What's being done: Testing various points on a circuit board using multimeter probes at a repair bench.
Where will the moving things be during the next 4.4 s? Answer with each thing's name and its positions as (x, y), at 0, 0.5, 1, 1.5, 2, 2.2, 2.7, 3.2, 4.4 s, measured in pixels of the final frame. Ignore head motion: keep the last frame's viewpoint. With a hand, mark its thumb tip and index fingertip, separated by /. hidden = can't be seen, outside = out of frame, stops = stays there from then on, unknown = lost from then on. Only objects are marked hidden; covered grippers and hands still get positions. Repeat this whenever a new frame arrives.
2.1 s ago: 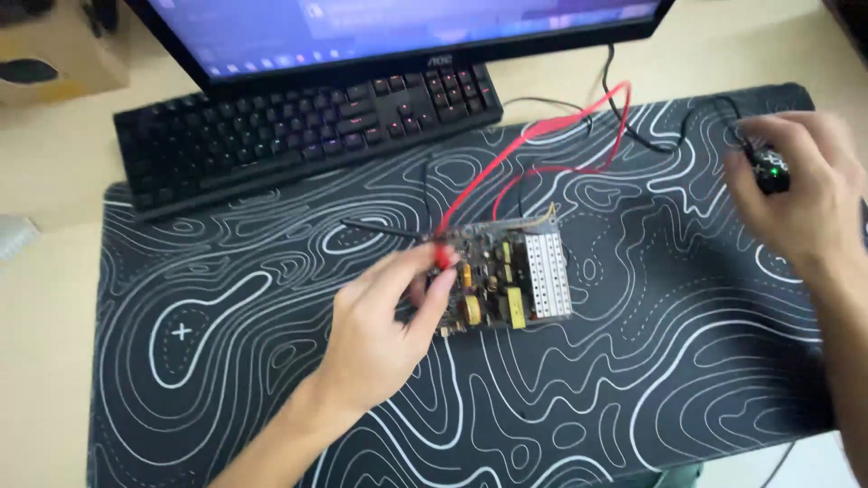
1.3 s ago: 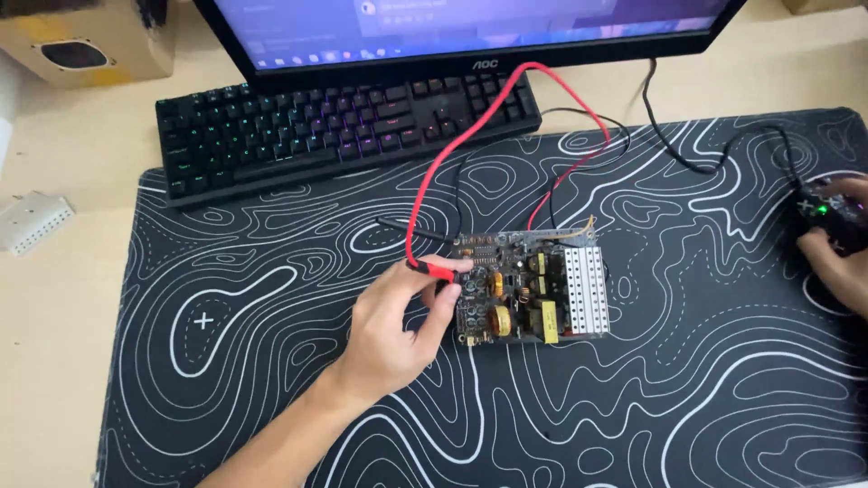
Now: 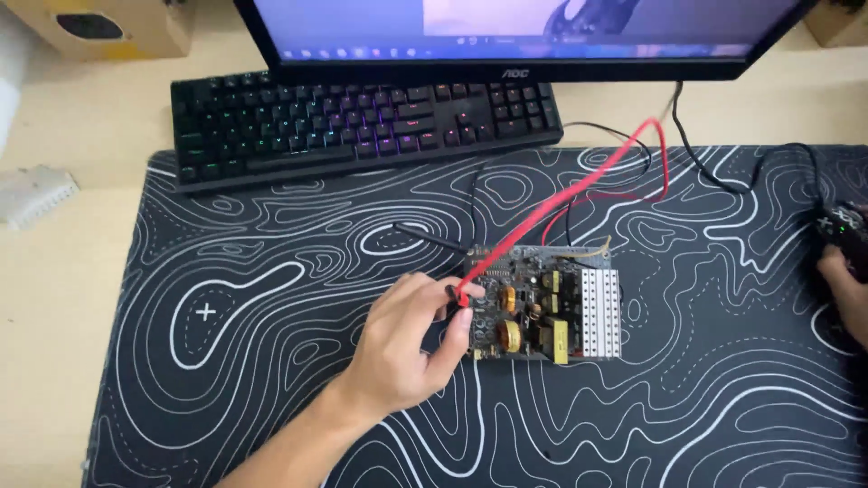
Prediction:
red multimeter probe: (461, 296) (458, 288) (464, 289) (468, 290) (541, 284) (634, 288) (662, 230) (670, 227) (688, 234)
left hand: (468, 310)/(478, 292) (464, 305)/(475, 295) (470, 305)/(475, 291) (474, 307)/(477, 295) (537, 303)/(529, 279) (605, 304)/(594, 278) (438, 255)/(413, 297) (468, 233)/(462, 271) (466, 241)/(468, 273)

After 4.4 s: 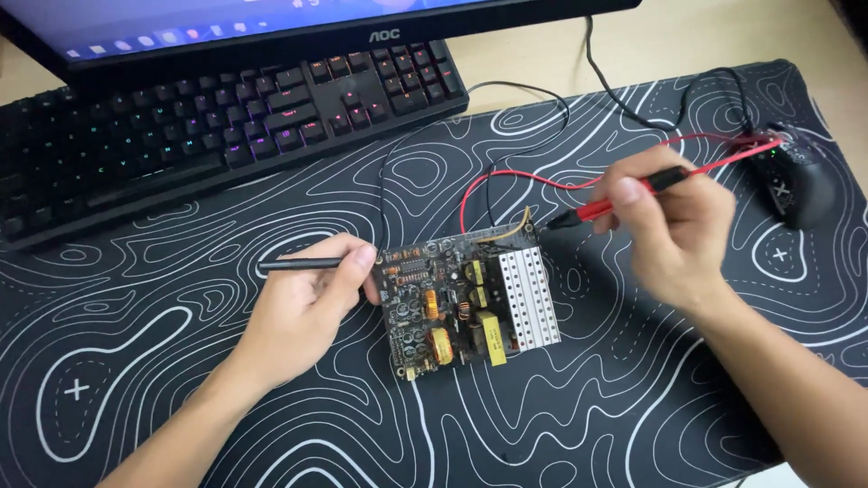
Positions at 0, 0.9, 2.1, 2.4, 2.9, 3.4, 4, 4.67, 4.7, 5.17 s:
red multimeter probe: (610, 202) (621, 262) (585, 319) (586, 334) (584, 329) (573, 311) (617, 296) (539, 376) (526, 371) (508, 369)
left hand: (368, 254)/(381, 288) (370, 255)/(382, 287) (370, 256)/(381, 288) (369, 256)/(381, 288) (368, 256)/(380, 287) (369, 257)/(381, 289) (371, 263)/(377, 281) (504, 361)/(499, 343) (500, 357)/(495, 344) (486, 348)/(484, 351)
right hand: (620, 181)/(606, 200) (617, 261)/(615, 243) (561, 316)/(569, 302) (557, 331)/(567, 313) (556, 329)/(565, 311) (549, 320)/(563, 300) (600, 298)/(599, 285) outside/(647, 390) (779, 472)/(678, 362) (762, 176)/(808, 119)

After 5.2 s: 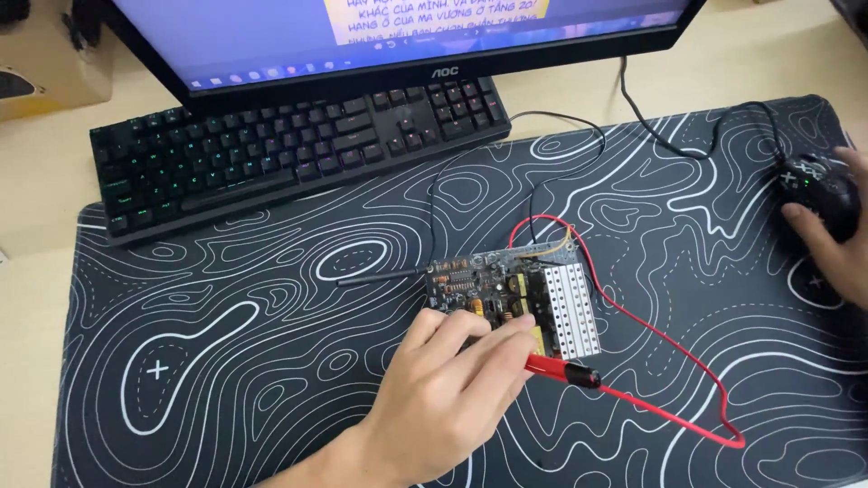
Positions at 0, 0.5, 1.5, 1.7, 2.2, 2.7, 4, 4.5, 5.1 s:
red multimeter probe: (545, 366) (540, 359) (543, 297) (610, 328) (653, 305) (641, 310) (651, 298) (685, 288) (662, 327)
left hand: (525, 346)/(523, 349) (515, 344)/(522, 343) (545, 317)/(529, 291) (585, 337)/(550, 325) (507, 370)/(495, 300) (508, 387)/(515, 315) (519, 375)/(518, 322) (520, 364)/(506, 302) (520, 380)/(495, 297)
right hand: (793, 206)/(837, 152) (795, 196)/(820, 161) (689, 450)/(649, 368) (621, 358)/(600, 326) (665, 304)/(635, 298) (663, 311)/(635, 299) (624, 311)/(612, 293) (677, 289)/(652, 283) (648, 333)/(623, 327)

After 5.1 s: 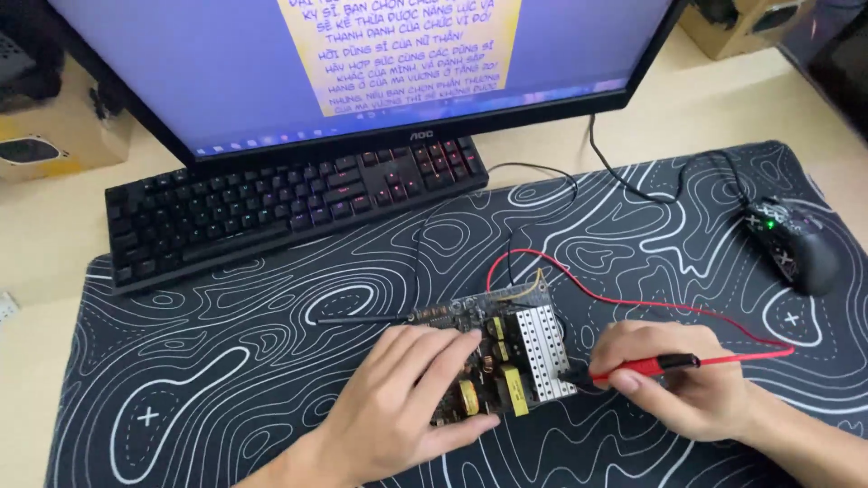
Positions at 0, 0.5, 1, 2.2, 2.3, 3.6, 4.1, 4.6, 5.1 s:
red multimeter probe: (632, 369) (528, 249) (540, 255) (511, 269) (515, 266) (508, 269) stops
left hand: (499, 423)/(473, 341) (460, 406)/(454, 355) (458, 400)/(458, 358) (428, 385)/(406, 347) stops
right hand: (619, 375)/(597, 369) (516, 256)/(519, 267) (531, 252)/(529, 266) (512, 255)/(494, 276) (513, 252)/(496, 276) (510, 256)/(490, 280) (509, 257)/(488, 282) (509, 256)/(486, 279) (505, 262)/(487, 285)

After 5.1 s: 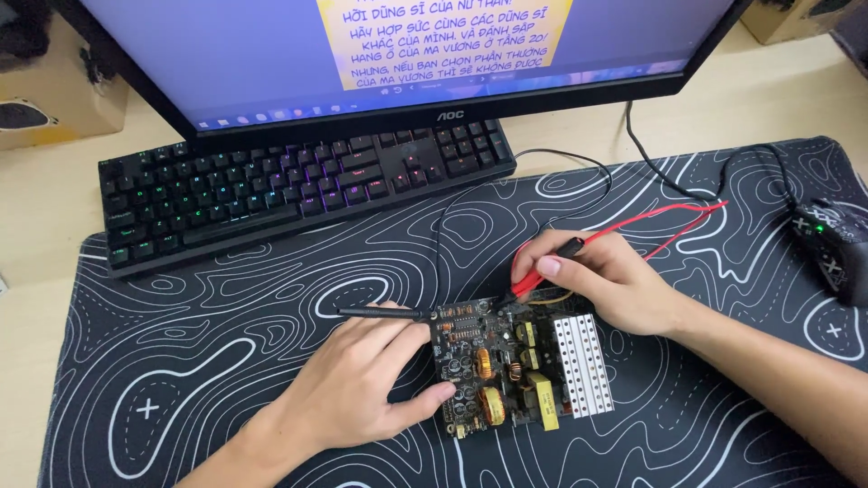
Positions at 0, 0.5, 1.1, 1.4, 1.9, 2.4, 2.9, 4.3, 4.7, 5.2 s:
red multimeter probe: (538, 274) (537, 275) (536, 273) (537, 273) (536, 275) (526, 296) (516, 312) (525, 305) stops
right hand: (541, 260)/(517, 283) (538, 262)/(514, 285) (540, 261)/(514, 281) (539, 262)/(513, 281) (539, 264)/(511, 279) (529, 303)/(497, 301) (521, 323)/(489, 314) (528, 309)/(499, 309) stops

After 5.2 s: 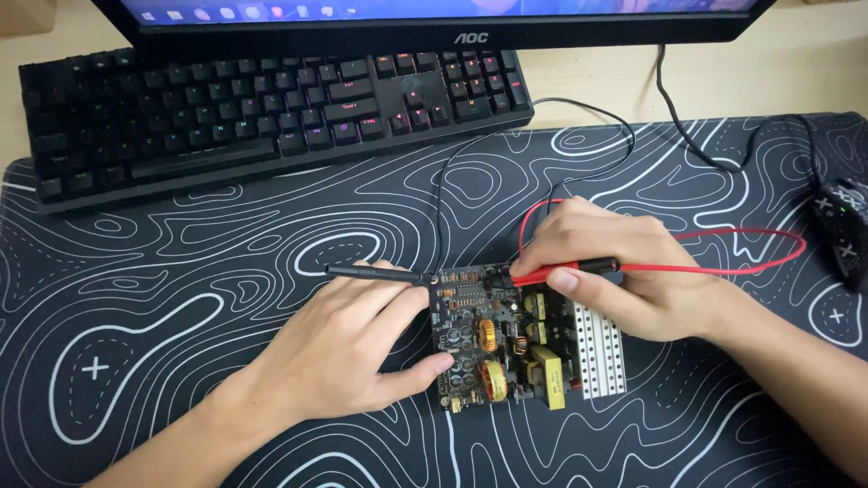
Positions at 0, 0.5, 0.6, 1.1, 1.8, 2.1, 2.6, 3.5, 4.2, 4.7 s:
black multimeter probe: (377, 274) (377, 274) (377, 274) (377, 274) (377, 274) (387, 247) (376, 260) stops
left hand: (445, 362)/(424, 301) (446, 361)/(423, 303) (446, 361)/(421, 306) (446, 361)/(423, 301) (451, 351)/(411, 310) (456, 346)/(440, 288) (454, 347)/(447, 306) (427, 296)/(445, 290) (443, 294)/(435, 296) (437, 306)/(441, 311)

